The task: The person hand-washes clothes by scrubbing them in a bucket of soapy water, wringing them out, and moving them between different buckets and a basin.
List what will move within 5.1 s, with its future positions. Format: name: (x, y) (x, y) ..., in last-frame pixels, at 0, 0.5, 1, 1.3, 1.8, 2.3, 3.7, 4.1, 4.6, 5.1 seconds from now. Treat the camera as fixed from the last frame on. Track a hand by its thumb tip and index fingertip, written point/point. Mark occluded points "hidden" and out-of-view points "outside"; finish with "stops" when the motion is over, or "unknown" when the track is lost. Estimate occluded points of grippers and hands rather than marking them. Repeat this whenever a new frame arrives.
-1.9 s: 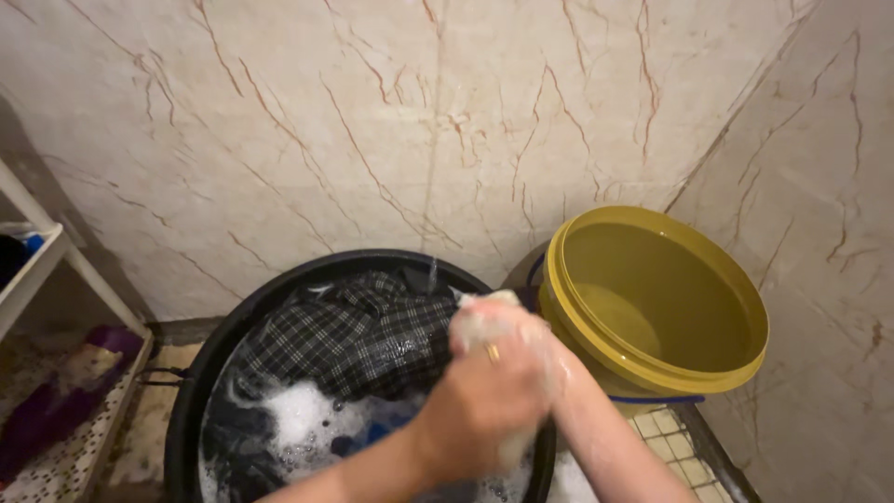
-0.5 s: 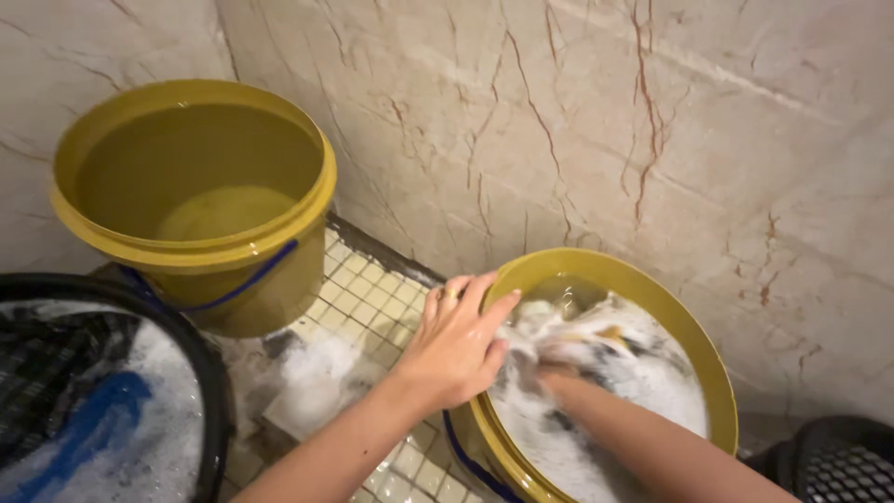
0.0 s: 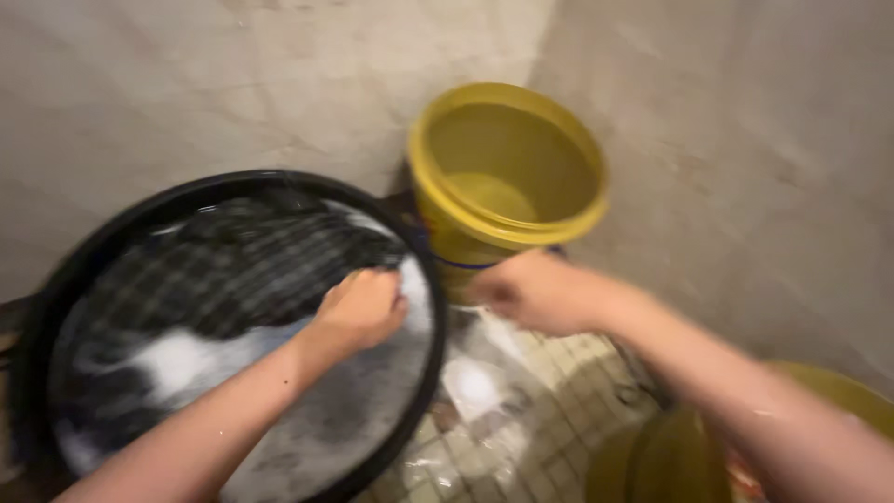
blue cloth: (327, 296) (355, 303) (374, 307) (324, 325) (227, 216) (361, 340) (344, 111) (367, 136) (396, 282) (857, 295)
left hand: (408, 308)/(396, 300) (354, 381)/(359, 344) (350, 320)/(359, 290) (359, 252)/(347, 248) (200, 165)/(229, 156) (342, 382)/(329, 361) (321, 126)/(316, 106) (320, 107)/(360, 110) (432, 346)/(446, 285) (785, 303)/(718, 225)
right hand: (501, 309)/(477, 294) (400, 363)/(394, 330) (452, 111)/(455, 120) (376, 216)/(372, 201) (374, 229)/(372, 208) (388, 365)/(390, 348) (465, 100)/(401, 99) (453, 96)/(437, 101) (371, 220)/(362, 222) (892, 261)/(847, 241)

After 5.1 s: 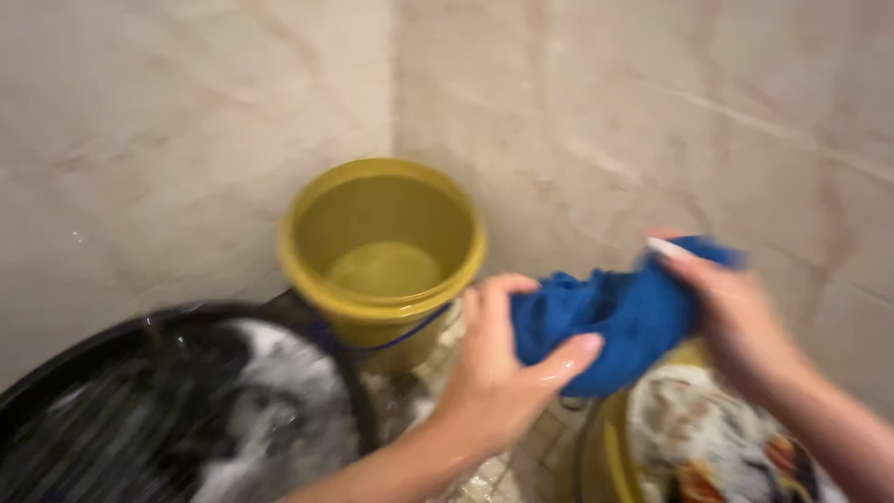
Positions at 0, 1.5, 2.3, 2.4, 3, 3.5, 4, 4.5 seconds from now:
blue cloth: (622, 321) hidden (674, 421) (674, 421) (674, 421) outside outside outside
cream patterned cloth: (684, 412) (684, 412) (684, 412) (684, 412) (684, 412) (684, 412) outside outside
yellow bucket of soapy laundry: (691, 433) (691, 433) (710, 439) (713, 454) outside outside stops
left hand: (583, 343)/(526, 284) (634, 396)/(637, 386) (624, 375)/(618, 335) (625, 394)/(614, 355) outside outside outside outside
right hand: (665, 259)/(640, 245) (687, 434)/(687, 427) outside outside outside outside outside unknown

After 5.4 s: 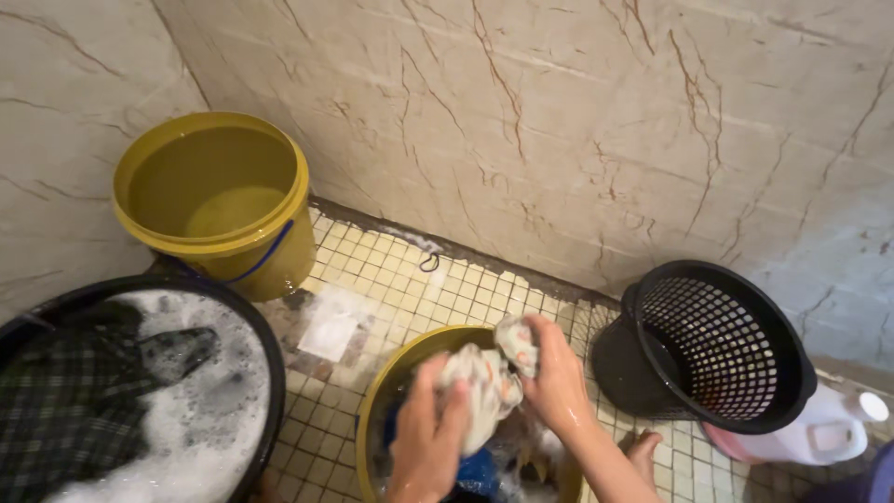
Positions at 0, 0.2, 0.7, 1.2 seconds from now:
cream patterned cloth: (486, 377) (459, 349) (464, 372) (462, 348)
left hand: (462, 386)/(452, 380) (445, 403)/(433, 363) (448, 391)/(433, 378) (476, 329)/(489, 292)
right hand: (516, 363)/(527, 325) (480, 404)/(469, 346) (468, 426)/(465, 386) (507, 359)/(509, 313)

